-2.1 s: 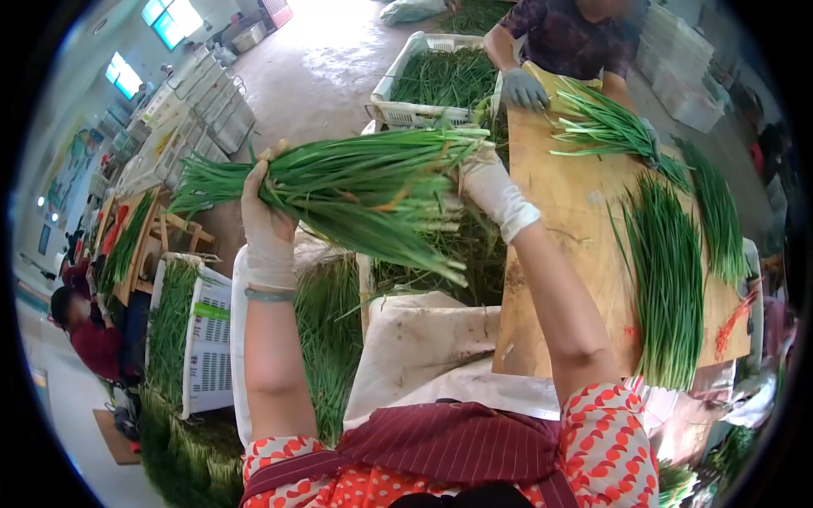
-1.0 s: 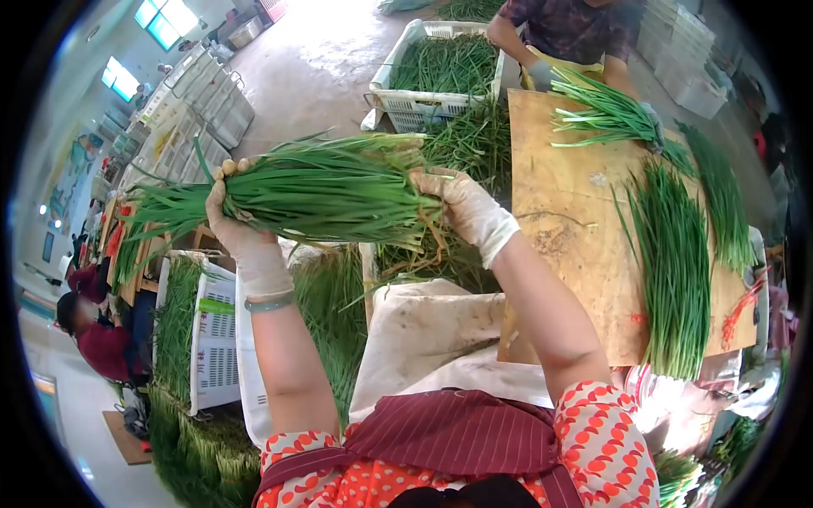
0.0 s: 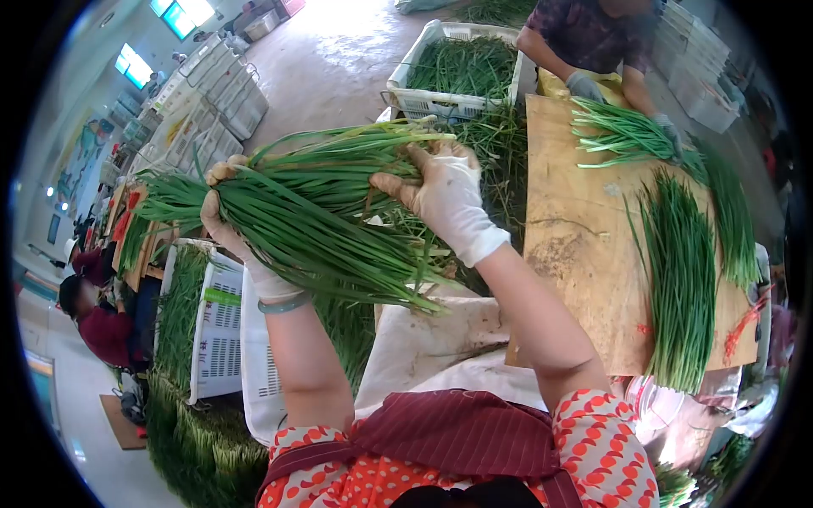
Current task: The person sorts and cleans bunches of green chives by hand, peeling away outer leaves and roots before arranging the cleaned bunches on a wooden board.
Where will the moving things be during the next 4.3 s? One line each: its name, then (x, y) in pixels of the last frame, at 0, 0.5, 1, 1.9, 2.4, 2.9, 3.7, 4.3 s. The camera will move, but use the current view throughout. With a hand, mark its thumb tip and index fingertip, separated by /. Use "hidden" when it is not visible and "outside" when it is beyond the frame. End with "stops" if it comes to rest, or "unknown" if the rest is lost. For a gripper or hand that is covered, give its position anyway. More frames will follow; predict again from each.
bunch of green chives: (309, 207) (308, 223) (295, 249) (271, 252) (283, 270) (280, 275) (282, 291) (283, 291)
left hand: (213, 194)/(218, 177) (214, 203)/(214, 191) (193, 223)/(197, 226) (191, 224)/(189, 214) (177, 241)/(186, 267) (184, 257)/(179, 247) (176, 284)/(168, 269) (174, 288)/(163, 273)
right hand: (389, 176)/(406, 150) (426, 188)/(414, 186) (557, 150)/(543, 158) (382, 205)/(372, 203) (489, 175)/(490, 155) (356, 257)/(347, 232) (399, 231)/(392, 204) (383, 246)/(373, 229)

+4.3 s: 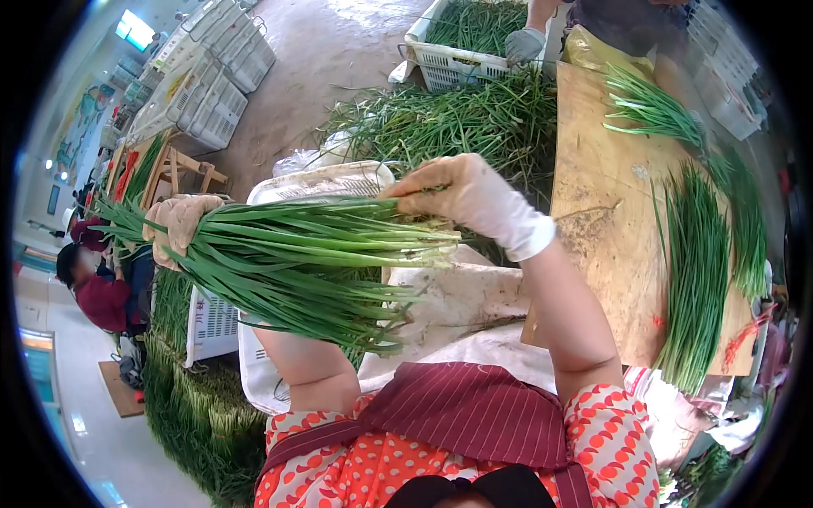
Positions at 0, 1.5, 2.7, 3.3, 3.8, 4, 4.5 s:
bunch of green chives: (286, 254) (298, 244) (287, 235) (290, 225) (310, 217) (314, 216) (307, 212)
left hand: (160, 254)/(148, 237) (186, 221)/(195, 195) (183, 225)/(190, 194) (187, 222)/(189, 190) (217, 216)/(229, 191) (218, 219)/(231, 196) (211, 217)/(226, 192)
right hand: (408, 204)/(396, 184) (470, 123)/(457, 102) (390, 162)/(389, 166) (390, 165)/(383, 167) (415, 107)/(403, 112) (427, 110)/(408, 112) (414, 127)/(399, 122)

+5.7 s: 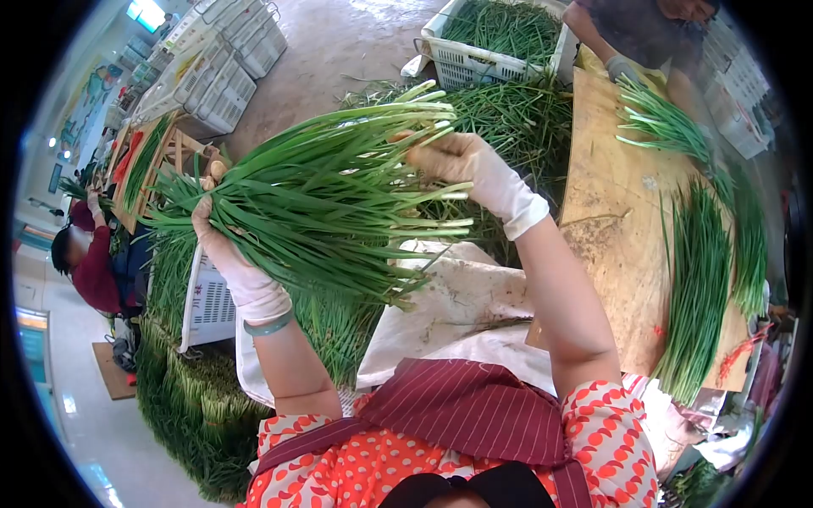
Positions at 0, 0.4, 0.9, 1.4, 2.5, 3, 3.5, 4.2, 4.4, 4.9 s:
bunch of green chives: (311, 199) (314, 201) (305, 205) (308, 209) (314, 207) (310, 203) (311, 200) (330, 192) (320, 195) (326, 186)
left hand: (206, 202)/(223, 171) (211, 201)/(225, 167) (207, 214)/(215, 182) (212, 209)/(217, 175) (214, 208)/(217, 177) (217, 206)/(219, 180) (212, 208)/(215, 175) (222, 206)/(225, 171) stops
right hand: (409, 156)/(399, 145) (391, 164)/(389, 157) (517, 121)/(520, 106) (394, 159)/(388, 150) (416, 132)/(406, 114) (488, 136)/(474, 129) (477, 133)/(467, 124) (405, 207)/(396, 196) (496, 168)/(484, 160) (389, 183)/(399, 169)

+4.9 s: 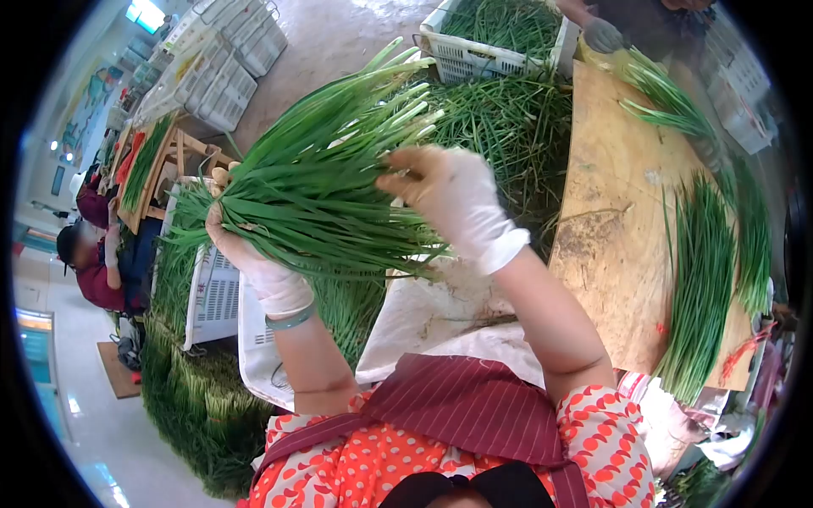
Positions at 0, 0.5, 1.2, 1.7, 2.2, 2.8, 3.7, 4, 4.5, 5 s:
bunch of green chives: (320, 184) (325, 192) (332, 199) (332, 208) (314, 207) (328, 204) (323, 190) (322, 176) stops
left hand: (218, 207)/(225, 168) (226, 209)/(223, 178) (239, 203)/(239, 178) (241, 200)/(245, 170) (218, 217)/(220, 194) (229, 212)/(233, 184) (235, 207)/(240, 171) (234, 195)/(242, 168) (215, 203)/(208, 176) (222, 194)/(218, 168)
right hand: (381, 180)/(393, 165) (519, 150)/(504, 162) (421, 124)/(415, 125) (409, 142)/(405, 142) (550, 101)/(527, 93) (433, 104)/(422, 98) (412, 201)/(407, 187) (456, 221)/(432, 216) (422, 219)/(408, 204) (432, 209)/(406, 210)

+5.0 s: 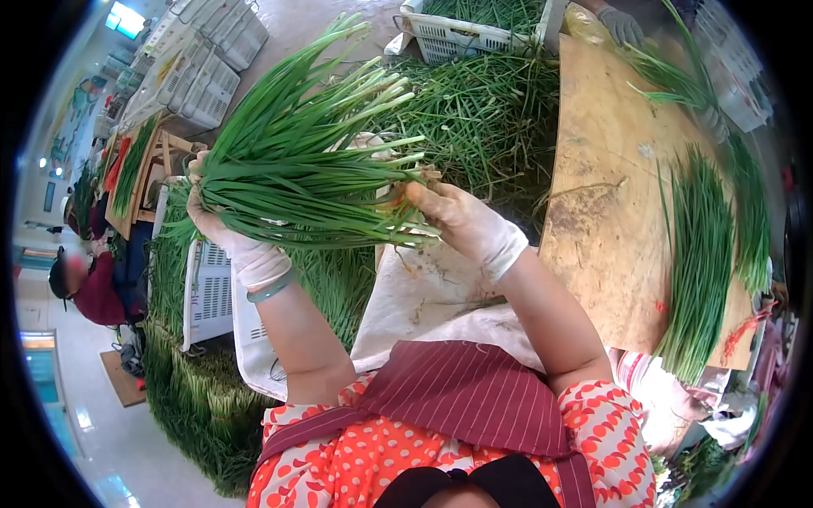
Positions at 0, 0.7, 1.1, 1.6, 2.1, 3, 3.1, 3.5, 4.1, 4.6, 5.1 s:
bunch of green chives: (295, 165) (279, 176) (291, 169) (288, 168) (292, 160) (310, 133) (316, 134) (322, 136) (310, 145) (323, 138) (318, 146)
left hand: (199, 191)/(193, 166) (190, 203)/(189, 177) (204, 188)/(206, 162) (201, 187)/(204, 162) (213, 176)/(216, 154) (219, 152)/(227, 134) (224, 155)/(231, 137) (225, 162)/(227, 149) (224, 167)/(228, 159) (234, 167)/(238, 154) (231, 173)/(233, 159)
right hand: (409, 188)/(384, 191) (558, 107)/(527, 98) (379, 185)/(374, 161) (456, 158)/(464, 126) (464, 146)/(447, 147) (400, 219)/(393, 185) (398, 199)/(396, 175) (439, 146)/(428, 150) (560, 126)/(537, 119) (415, 155)/(398, 165) (487, 147)/(486, 113)

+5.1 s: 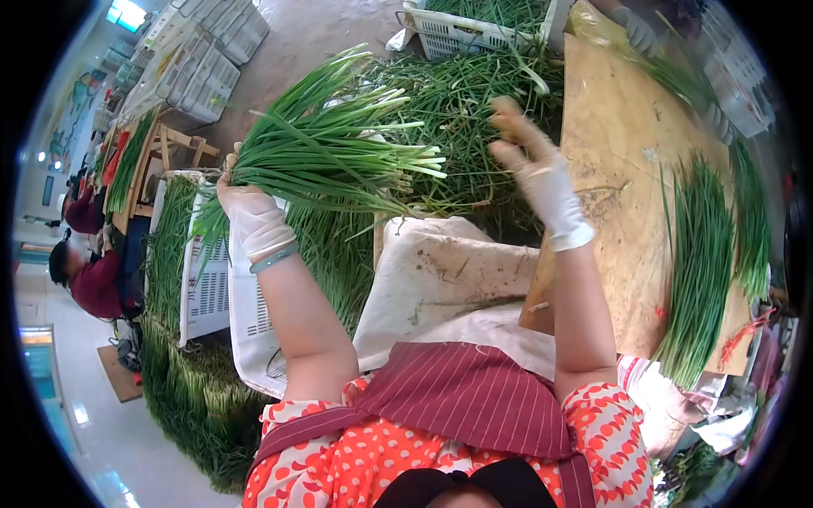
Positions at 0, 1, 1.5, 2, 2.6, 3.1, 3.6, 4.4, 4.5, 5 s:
bunch of green chives: (318, 142) (318, 130) (309, 126) (321, 141) (322, 139) (323, 135) (308, 129) (310, 125) (301, 125) (320, 138)
left hand: (228, 169)/(231, 156) (227, 157)/(233, 140) (221, 158)/(222, 145) (220, 144)/(225, 127) (213, 138)/(223, 120) (217, 151)/(224, 127) (211, 154)/(213, 137) (213, 149)/(219, 127) (217, 151)/(225, 133) (217, 170)/(230, 142)
right hand: (492, 148)/(491, 113) (419, 171)/(410, 175) (430, 189)/(432, 155) (455, 114)/(440, 151) (449, 118)/(440, 115) (442, 159)/(437, 126) (429, 196)/(417, 172) (454, 115)/(438, 112) (473, 108)/(459, 104) (404, 141)/(394, 146)

